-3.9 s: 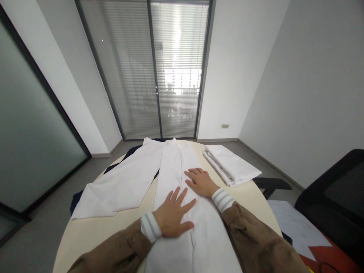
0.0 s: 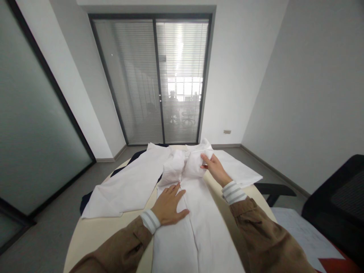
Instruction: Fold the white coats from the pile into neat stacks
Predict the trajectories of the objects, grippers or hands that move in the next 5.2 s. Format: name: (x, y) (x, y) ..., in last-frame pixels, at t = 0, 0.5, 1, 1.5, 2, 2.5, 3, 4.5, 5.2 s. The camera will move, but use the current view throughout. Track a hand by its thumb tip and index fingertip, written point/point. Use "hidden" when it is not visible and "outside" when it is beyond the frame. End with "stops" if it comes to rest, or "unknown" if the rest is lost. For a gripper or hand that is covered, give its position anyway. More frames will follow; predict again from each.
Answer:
white coat: (191, 209) (187, 206) (187, 226) (188, 228) (189, 226) (191, 217) (193, 221) (191, 216) (193, 219)
left hand: (188, 212)/(186, 192) (167, 179)/(164, 173) (154, 226)/(153, 222) (163, 188)/(160, 182) (162, 185)/(158, 184) (166, 175)/(163, 168) (167, 177)/(171, 174) (168, 181)/(162, 174) (168, 195)/(163, 184)
right hand: (201, 154)/(200, 152) (202, 166)/(200, 163) (247, 264)/(217, 245) (201, 185)/(203, 188) (200, 186)/(198, 181) (201, 172)/(201, 165) (202, 174)/(200, 169) (201, 177)/(200, 174) (202, 186)/(198, 175)

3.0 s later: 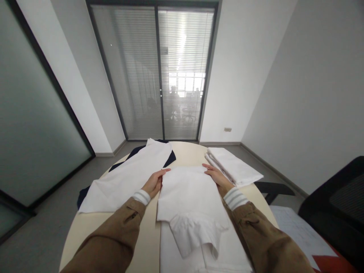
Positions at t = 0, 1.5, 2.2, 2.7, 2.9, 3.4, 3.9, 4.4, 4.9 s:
white coat: (192, 218) (190, 213) (193, 216) (192, 201) (192, 201) (192, 202) (189, 188) (190, 191) (191, 197)
left hand: (167, 173)/(171, 170) (168, 177)/(162, 170) (167, 191)/(162, 180) (169, 179)/(165, 172) (169, 183)/(167, 174) (174, 198)/(167, 176) (169, 183)/(168, 173) (172, 193)/(174, 181) (170, 203)/(170, 179)
right hand: (203, 171)/(200, 166) (202, 174)/(200, 171) (203, 183)/(199, 172) (204, 176)/(202, 171) (206, 178)/(203, 172) (206, 187)/(201, 174) (204, 177)/(205, 169) (208, 185)/(202, 175) (214, 200)/(201, 186)

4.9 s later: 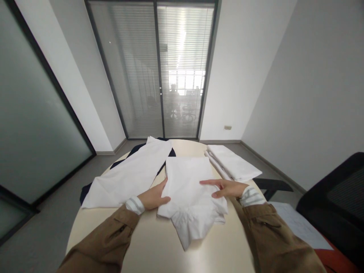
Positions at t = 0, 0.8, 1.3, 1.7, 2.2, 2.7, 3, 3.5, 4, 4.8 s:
white coat: (191, 193) (190, 193) (189, 198) (191, 207) (191, 211) (190, 209) (190, 205) (191, 204) (191, 203) (189, 196)
left hand: (170, 199)/(170, 175) (168, 195)/(164, 174) (166, 205)/(170, 181) (167, 165)/(162, 162) (169, 170)/(168, 161) (168, 164)/(169, 158) (166, 158)/(166, 153) (166, 154)/(166, 157) (167, 154)/(167, 155) (169, 162)/(168, 160)
right hand: (213, 195)/(200, 182) (213, 194)/(202, 188) (207, 183)/(205, 174) unknown

